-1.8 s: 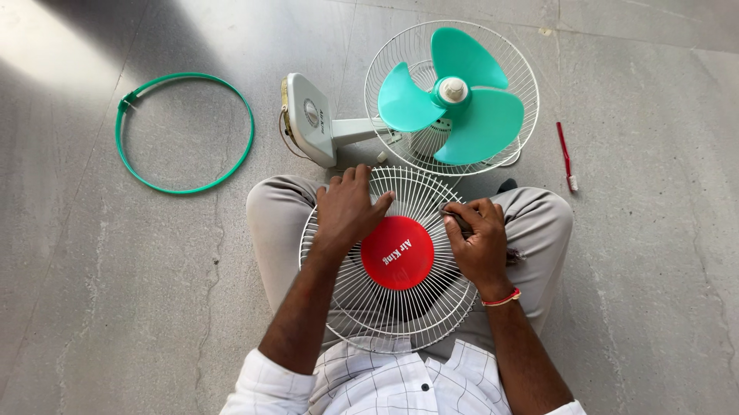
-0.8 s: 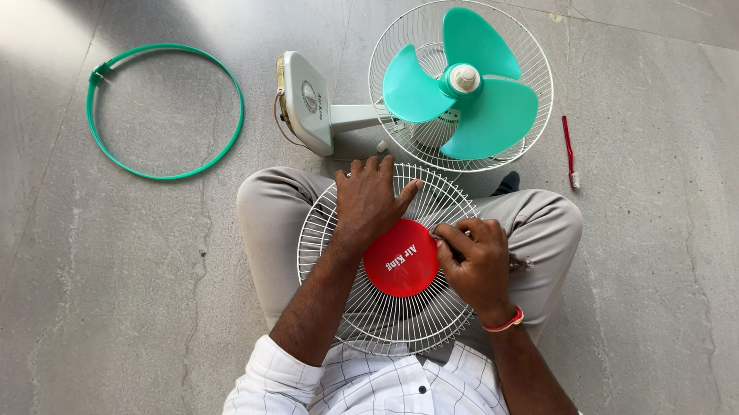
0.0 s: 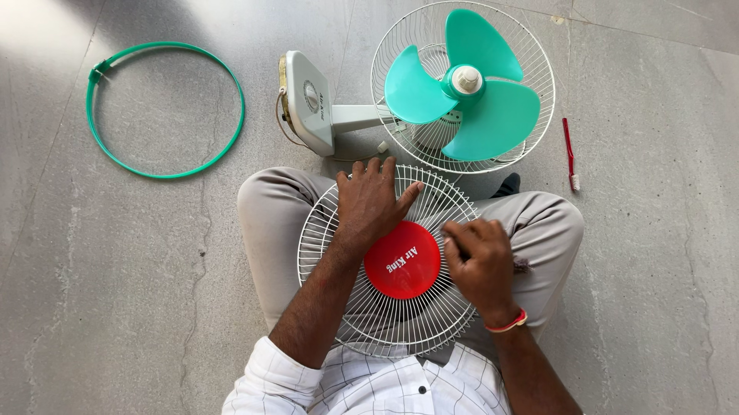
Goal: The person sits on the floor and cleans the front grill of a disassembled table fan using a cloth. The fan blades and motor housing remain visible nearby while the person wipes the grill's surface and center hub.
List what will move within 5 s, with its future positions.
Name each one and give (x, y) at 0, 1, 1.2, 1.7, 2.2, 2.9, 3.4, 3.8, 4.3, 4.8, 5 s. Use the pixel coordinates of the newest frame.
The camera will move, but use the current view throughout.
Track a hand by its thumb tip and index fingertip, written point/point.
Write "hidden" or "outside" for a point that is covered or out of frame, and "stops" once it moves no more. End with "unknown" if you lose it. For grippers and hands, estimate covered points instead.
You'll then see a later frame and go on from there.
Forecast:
small gray cloth: (461, 247) (474, 240) (464, 250) (455, 256) (467, 248) (461, 253) (484, 241) (483, 242) (473, 250) (454, 258) (484, 245)
right hand: (449, 238)/(446, 228) (458, 229)/(460, 219) (449, 242)/(448, 232) (444, 250)/(444, 239) (452, 238)/(454, 227) (445, 248)/(447, 237) (471, 230)/(473, 220) (471, 234)/(473, 223) (460, 242)/(462, 230) (440, 254)/(443, 240) (470, 233)/(473, 222)

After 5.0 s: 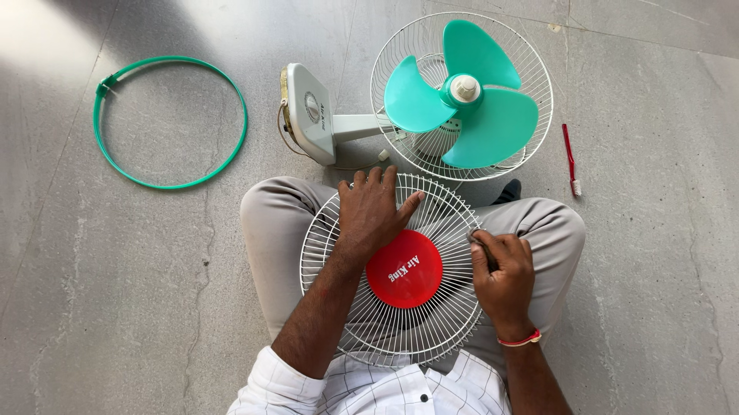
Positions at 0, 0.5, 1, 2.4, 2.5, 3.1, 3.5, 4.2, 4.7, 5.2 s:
small gray cloth: (486, 252) (485, 255) (475, 265) (465, 267) (488, 257) (460, 270) (464, 265) (476, 264) (475, 266) (467, 261)
right hand: (472, 241)/(474, 230) (473, 247)/(476, 233) (463, 256)/(464, 243) (450, 260)/(451, 248) (476, 246)/(477, 233) (447, 263)/(447, 250) (452, 259)/(452, 245) (458, 262)/(458, 249) (455, 266)/(457, 255) (452, 265)/(451, 251)

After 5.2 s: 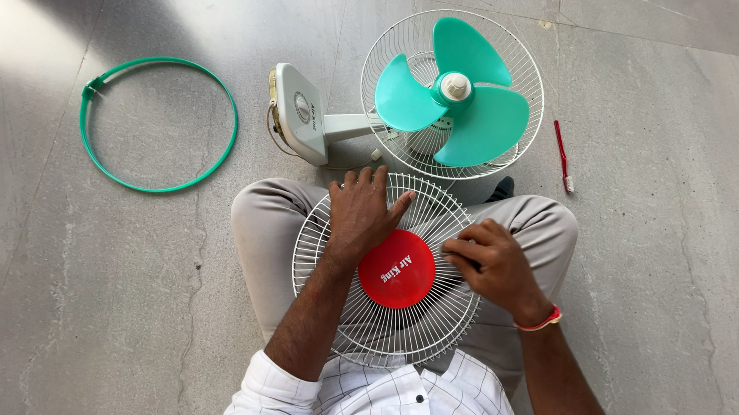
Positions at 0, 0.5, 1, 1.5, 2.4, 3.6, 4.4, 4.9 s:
small gray cloth: (460, 257) (453, 260) (451, 257) (449, 256) (451, 258) (478, 254) (455, 263) (466, 263)
right hand: (445, 261)/(444, 248) (439, 263)/(439, 253) (439, 264)/(439, 255) (440, 270)/(441, 262) (443, 270)/(444, 262) (469, 259)/(470, 250) (452, 274)/(448, 267) (460, 272)/(460, 262)

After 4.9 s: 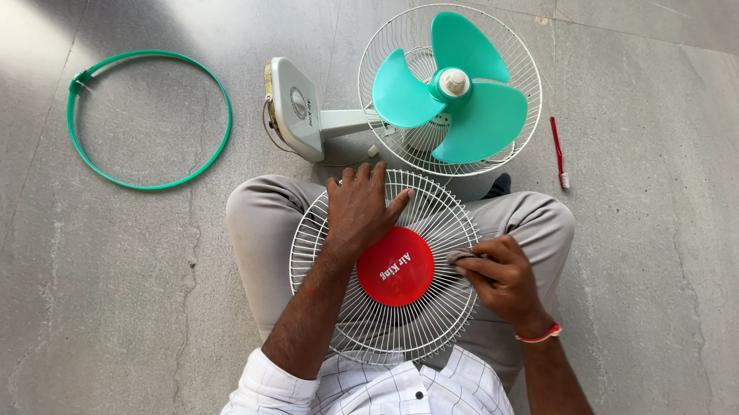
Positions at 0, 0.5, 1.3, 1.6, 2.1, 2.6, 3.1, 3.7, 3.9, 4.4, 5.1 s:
small gray cloth: (463, 261) (468, 261) (464, 263) (450, 262) (449, 262) (448, 262) (449, 263) (458, 266) (481, 263) (478, 262) (461, 267)
right hand: (458, 270)/(458, 260) (461, 266)/(462, 257) (457, 272)/(459, 264) (444, 276)/(443, 267) (442, 275)/(442, 266) (443, 275)/(442, 266) (443, 276)/(444, 266) (452, 280)/(453, 271) (472, 276)/(472, 268) (473, 274)/(473, 267) (453, 282)/(455, 275)

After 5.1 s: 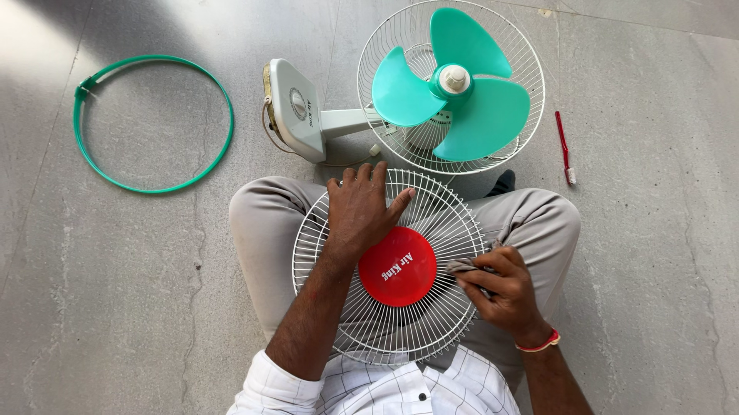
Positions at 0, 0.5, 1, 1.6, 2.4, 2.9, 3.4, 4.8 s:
small gray cloth: (466, 266) (465, 267) (465, 266) (458, 264) (489, 267) (486, 269) (487, 267) (467, 268)
right hand: (458, 281)/(460, 274) (456, 287)/(458, 274) (447, 294)/(455, 275) (442, 292)/(450, 280) (473, 292)/(478, 284) (466, 293)/(474, 283) (467, 292)/(477, 283) (447, 296)/(453, 285)

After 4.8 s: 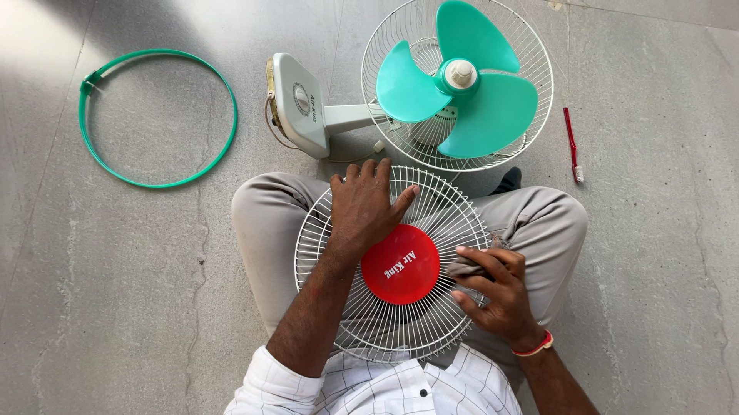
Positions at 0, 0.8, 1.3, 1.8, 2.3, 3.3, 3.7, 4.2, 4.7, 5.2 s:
small gray cloth: (471, 266) (492, 265) (469, 269) (494, 270) (478, 269) (493, 272) (464, 269) (501, 272) stops
right hand: (450, 294)/(456, 283) (474, 298)/(479, 288) (453, 308)/(453, 285) (472, 304)/(481, 299) (455, 294)/(464, 292) (466, 308)/(475, 298) (440, 307)/(442, 288) (478, 312)/(486, 307) (483, 315)/(480, 307) (471, 306)/(471, 292)

